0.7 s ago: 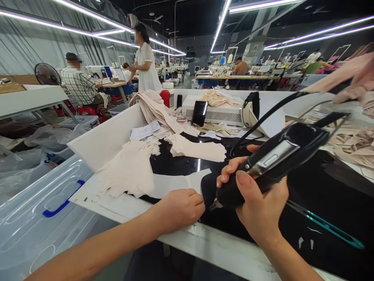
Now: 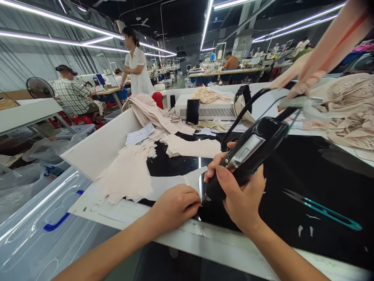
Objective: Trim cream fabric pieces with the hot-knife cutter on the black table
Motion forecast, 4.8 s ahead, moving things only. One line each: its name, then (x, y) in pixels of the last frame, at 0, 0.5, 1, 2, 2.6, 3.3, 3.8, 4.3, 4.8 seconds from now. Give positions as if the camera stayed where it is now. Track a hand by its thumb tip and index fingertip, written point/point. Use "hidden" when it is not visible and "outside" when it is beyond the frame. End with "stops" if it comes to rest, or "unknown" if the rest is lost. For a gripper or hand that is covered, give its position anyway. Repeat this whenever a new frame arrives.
left hand: (197, 202)/(199, 207) (199, 198)/(198, 200) (197, 195)/(201, 202) (199, 211)/(201, 204) (198, 210)/(201, 204) (196, 209)/(199, 203) stops

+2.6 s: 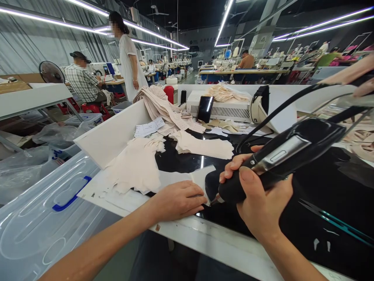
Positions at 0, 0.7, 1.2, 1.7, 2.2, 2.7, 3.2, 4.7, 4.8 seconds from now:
cream fabric piece: (187, 177) (188, 177) (187, 178) (187, 177) (187, 178) (186, 177) (189, 179) (167, 186) (167, 186)
black hot-knife cutter: (279, 158) (276, 156) (277, 154) (271, 155) (270, 153) (264, 155) (273, 162) (290, 142) (290, 141)
left hand: (204, 208)/(207, 202) (203, 207)/(205, 202) (201, 205)/(204, 202) (201, 204)/(204, 200) (202, 205)/(204, 201) (201, 204)/(206, 199) (201, 206)/(204, 204) (216, 197)/(218, 196) (216, 197)/(218, 196)
right hand: (236, 163)/(253, 154) (234, 163)/(250, 152) (236, 157)/(250, 156) (227, 158)/(245, 157) (227, 157)/(243, 156) (223, 159)/(240, 158) (229, 164)/(246, 161) (249, 144)/(268, 145) (249, 143)/(268, 145)

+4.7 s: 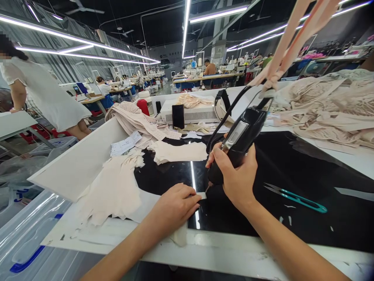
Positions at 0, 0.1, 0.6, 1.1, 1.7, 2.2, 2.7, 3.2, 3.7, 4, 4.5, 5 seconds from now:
black hot-knife cutter: (238, 140) (238, 140) (235, 142) (238, 144) (245, 148) (248, 149) (248, 146) (231, 145) (241, 143) (237, 144) (233, 150) (241, 148)
left hand: (199, 203)/(201, 200) (199, 203)/(202, 200) (198, 203)/(201, 199) (197, 203)/(201, 201) (192, 205)/(194, 208) (190, 204)/(194, 207) (190, 203)/(196, 206) stops
right hand: (209, 148)/(225, 146) (209, 147)/(225, 146) (209, 149)/(224, 148) (209, 152)/(223, 151) (213, 155)/(229, 150) (215, 156)/(233, 148) (216, 153)/(234, 146) (202, 153)/(218, 146) (211, 150)/(227, 144) (210, 150)/(225, 148) (204, 158)/(219, 153) (210, 156)/(225, 150)

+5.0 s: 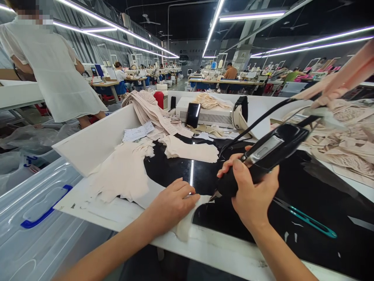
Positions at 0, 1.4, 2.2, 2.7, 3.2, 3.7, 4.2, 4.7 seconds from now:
cream fabric piece: (158, 193) (169, 187) (170, 189) (169, 188) stops
black hot-knife cutter: (264, 155) (269, 169) (275, 172) (255, 153) (253, 153) (248, 156) (243, 157) (253, 156)
left hand: (193, 200)/(198, 201) (178, 200)/(186, 202) (194, 236)/(200, 208) (200, 239)/(203, 210) (199, 237)/(204, 210) (194, 235)/(202, 210) (192, 233)/(200, 211) (192, 232)/(200, 211)
right hand: (230, 157)/(244, 155) (227, 169)/(245, 172) (233, 170)/(249, 171) (222, 156)/(237, 154) (220, 156)/(236, 152) (215, 158)/(230, 159) (213, 158)/(228, 160) (218, 158)/(232, 159)

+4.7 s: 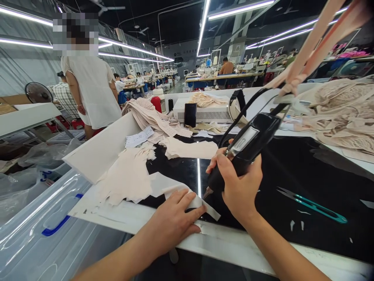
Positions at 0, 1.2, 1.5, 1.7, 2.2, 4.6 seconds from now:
black hot-knife cutter: (245, 148) (243, 154) (244, 153) (238, 149) (232, 147) hidden
right hand: (212, 154)/(227, 154) (209, 160)/(227, 158) (211, 158)/(227, 157) (209, 153)/(225, 152) (204, 152)/(218, 151) unknown

